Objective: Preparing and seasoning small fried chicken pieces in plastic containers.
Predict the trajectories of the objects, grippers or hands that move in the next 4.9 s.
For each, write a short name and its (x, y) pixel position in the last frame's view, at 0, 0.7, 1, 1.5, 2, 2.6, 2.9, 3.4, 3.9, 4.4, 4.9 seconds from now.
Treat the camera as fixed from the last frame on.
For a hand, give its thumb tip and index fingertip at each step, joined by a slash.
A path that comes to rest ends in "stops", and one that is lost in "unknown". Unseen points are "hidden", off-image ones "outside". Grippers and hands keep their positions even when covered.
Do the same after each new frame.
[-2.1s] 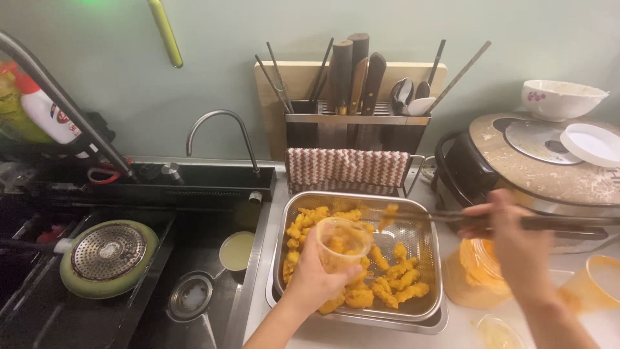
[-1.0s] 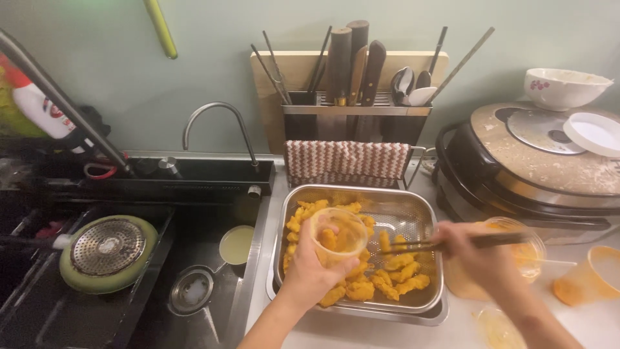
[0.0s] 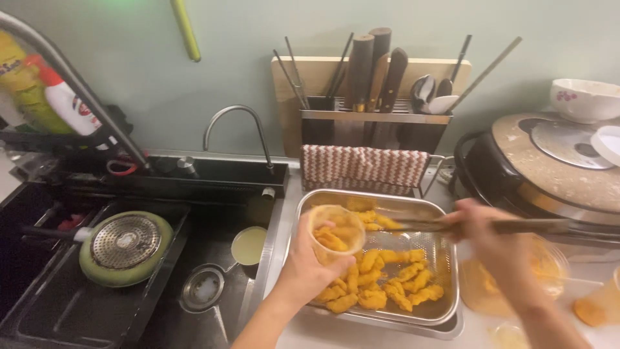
clear plastic cup: (335, 236) (319, 229) (336, 237) (332, 228) (332, 239) (348, 241) (366, 259) (405, 265) (455, 273) (481, 281) (497, 285)
pair of long dark chopsticks: (475, 226) (453, 246) (495, 228) (490, 206) (438, 213) (523, 246) (422, 294) (462, 283) stops
small plastic spoon: (572, 278) (572, 278) (572, 278) (572, 278) (572, 278) (572, 278) (572, 278) (572, 278) (572, 263) (563, 274) (591, 270)
fried chicken piece: hidden (394, 256) (400, 231) hidden hidden hidden hidden hidden hidden hidden hidden
left hand: (352, 260)/(326, 212) (338, 247)/(313, 209) (351, 260)/(328, 211) (359, 253)/(326, 203) (349, 261)/(321, 213) (374, 260)/(344, 215) (385, 282)/(362, 230) (432, 289)/(403, 229) (484, 294)/(444, 242) (507, 309)/(470, 247) (526, 315)/(486, 256)
right hand: (468, 206)/(456, 214) (434, 241)/(434, 240) (492, 207)/(476, 222) (520, 190)/(493, 199) (429, 197)/(418, 209) (520, 221)/(495, 223) (411, 310)/(398, 284) (482, 332)/(477, 303) (555, 263)/(546, 254) (589, 268)/(565, 267) outside/(614, 268)

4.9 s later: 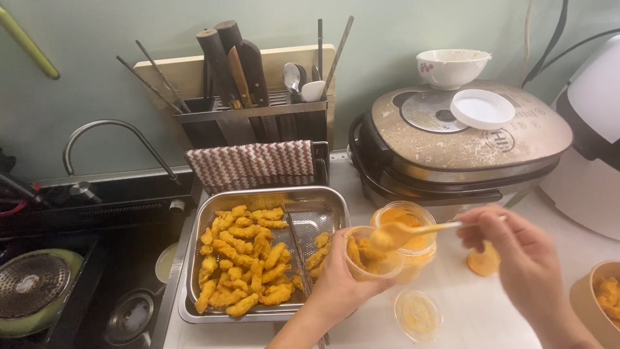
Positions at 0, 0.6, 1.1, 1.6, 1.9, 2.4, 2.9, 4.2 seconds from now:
clear plastic cup: (372, 258) (367, 259) (357, 258) (352, 257) (363, 258) (362, 258) (362, 262) (398, 320)
small plastic spoon: (418, 231) (404, 246) (436, 213) (421, 233) (429, 216) (395, 237) (413, 217) (421, 232)
clear plastic cup lid: (418, 314) (418, 314) (418, 314) (418, 314) (418, 314) (418, 314) (418, 314) (402, 312)
left hand: (394, 281)/(364, 231) (389, 278)/(363, 231) (377, 275)/(354, 231) (372, 274)/(349, 231) (384, 276)/(361, 233) (381, 274)/(358, 230) (381, 280)/(363, 235) outside/(381, 287)
right hand: (491, 221)/(464, 222) (462, 245)/(445, 243) (489, 202)/(471, 203) (460, 215)/(443, 220) (498, 200)/(473, 202) (454, 235)/(439, 234) (443, 211)/(437, 194) (412, 297)/(412, 278)

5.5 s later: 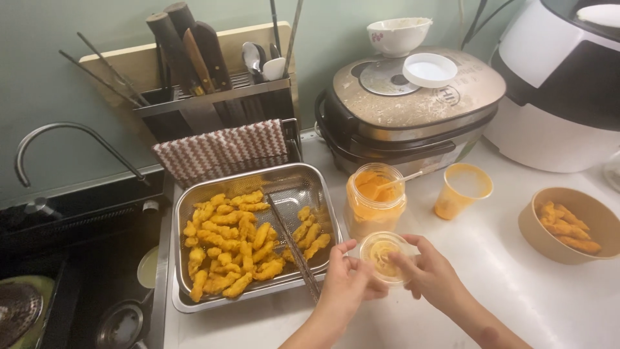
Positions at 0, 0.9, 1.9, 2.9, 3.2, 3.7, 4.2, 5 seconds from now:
clear plastic cup: (383, 264) (376, 272) (329, 178) (314, 197) (304, 229) (297, 223) (305, 218) (295, 221)
clear plastic cup lid: (386, 257) (379, 268) (342, 147) (325, 166) (311, 197) (304, 189) (312, 187) (299, 192)
left hand: (369, 263)/(355, 245) (358, 256)/(365, 253) (220, 220)/(260, 205) (230, 224)/(266, 213) (242, 225)/(274, 218) (253, 222)/(277, 220) (250, 217)/(278, 214) (263, 220)/(301, 240)
right hand: (389, 253)/(399, 243) (384, 313)/(388, 238) (367, 164)/(346, 155) (349, 181)/(334, 169) (330, 212)/(327, 193) (321, 201)/(314, 189) (325, 200)/(321, 185) (331, 220)/(320, 171)

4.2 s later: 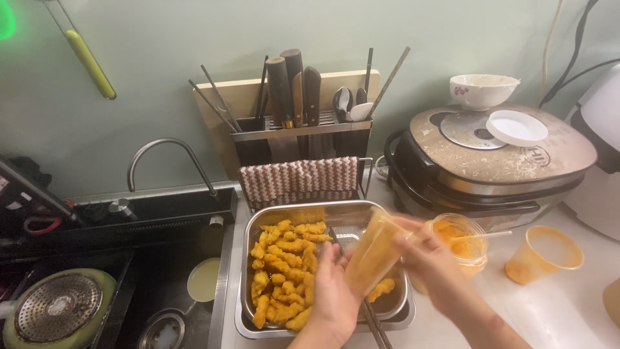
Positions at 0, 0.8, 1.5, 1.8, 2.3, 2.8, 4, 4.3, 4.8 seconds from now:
clear plastic cup: (376, 252) (378, 256) (388, 248) (398, 239) (402, 239) (398, 239) (397, 235) (374, 260) (374, 253)
clear plastic cup lid: (395, 224) (399, 230) (411, 220) (425, 213) (427, 212) (425, 211) (424, 209) (394, 230) (395, 223)
left hand: (324, 243)/(344, 243) (341, 249)/(379, 275) (299, 249)/(341, 243) (301, 249)/(342, 243) (305, 248)/(344, 243) (306, 246)/(344, 242) (316, 246)/(345, 245) (325, 244)/(348, 245) (312, 246)/(346, 242)
right hand: (401, 238)/(394, 222) (422, 261)/(408, 210) (425, 235)/(408, 219) (438, 228)/(413, 215) (441, 227)/(415, 214) (438, 229)/(414, 213) (435, 227)/(417, 213) (402, 247)/(394, 227) (403, 241)/(395, 222)

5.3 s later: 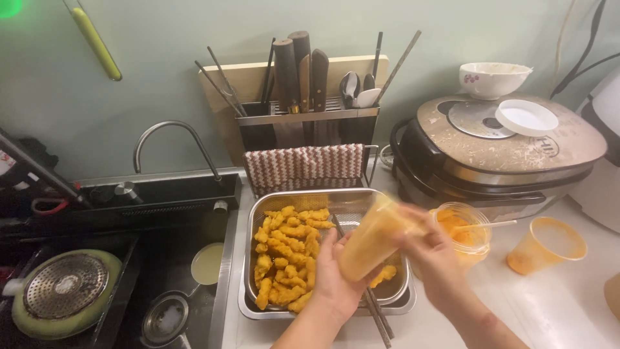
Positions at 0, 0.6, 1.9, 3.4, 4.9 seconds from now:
clear plastic cup: (376, 238) (381, 240) (379, 249) (401, 228) (378, 252)
clear plastic cup lid: (399, 212) (400, 218) (404, 217) (428, 206) (400, 224)
left hand: (332, 229)/(357, 231) (374, 259)/(354, 228) (306, 234)/(346, 232) (357, 247)/(354, 238) (299, 239)/(340, 236)
right hand: (399, 235)/(400, 212) (407, 228)/(397, 214) (416, 238)/(405, 228) (429, 221)/(423, 211) (409, 240)/(401, 219)

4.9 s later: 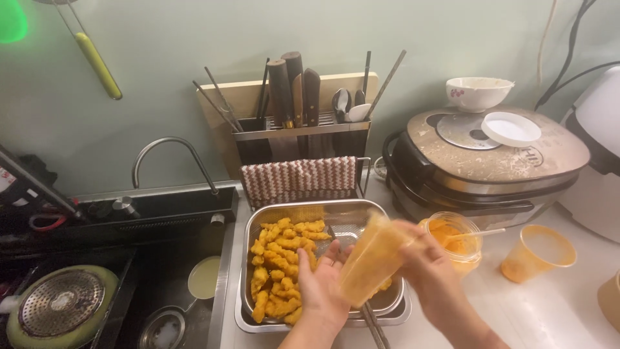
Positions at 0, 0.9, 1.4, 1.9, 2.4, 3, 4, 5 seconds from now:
clear plastic cup: (376, 260) (371, 267) (374, 257) (375, 257) (372, 253) (387, 228) (379, 252) (373, 258)
clear plastic cup lid: (396, 231) (393, 236) (397, 227) (396, 227) (393, 225) (412, 201) (402, 219) (395, 231)
left hand: (298, 249)/(338, 245) (308, 247)/(341, 245) (316, 243)/(349, 242) (325, 239)/(349, 241) (331, 240)/(347, 240) (335, 235)/(341, 232) (316, 236)/(357, 237) (306, 241)/(343, 237)
right hand: (405, 246)/(398, 227) (402, 251)/(395, 234) (407, 243)/(399, 228) (408, 240)/(399, 225) (397, 239)/(388, 225) (421, 217)/(413, 205) (406, 241)/(401, 220) (400, 246)/(390, 228)

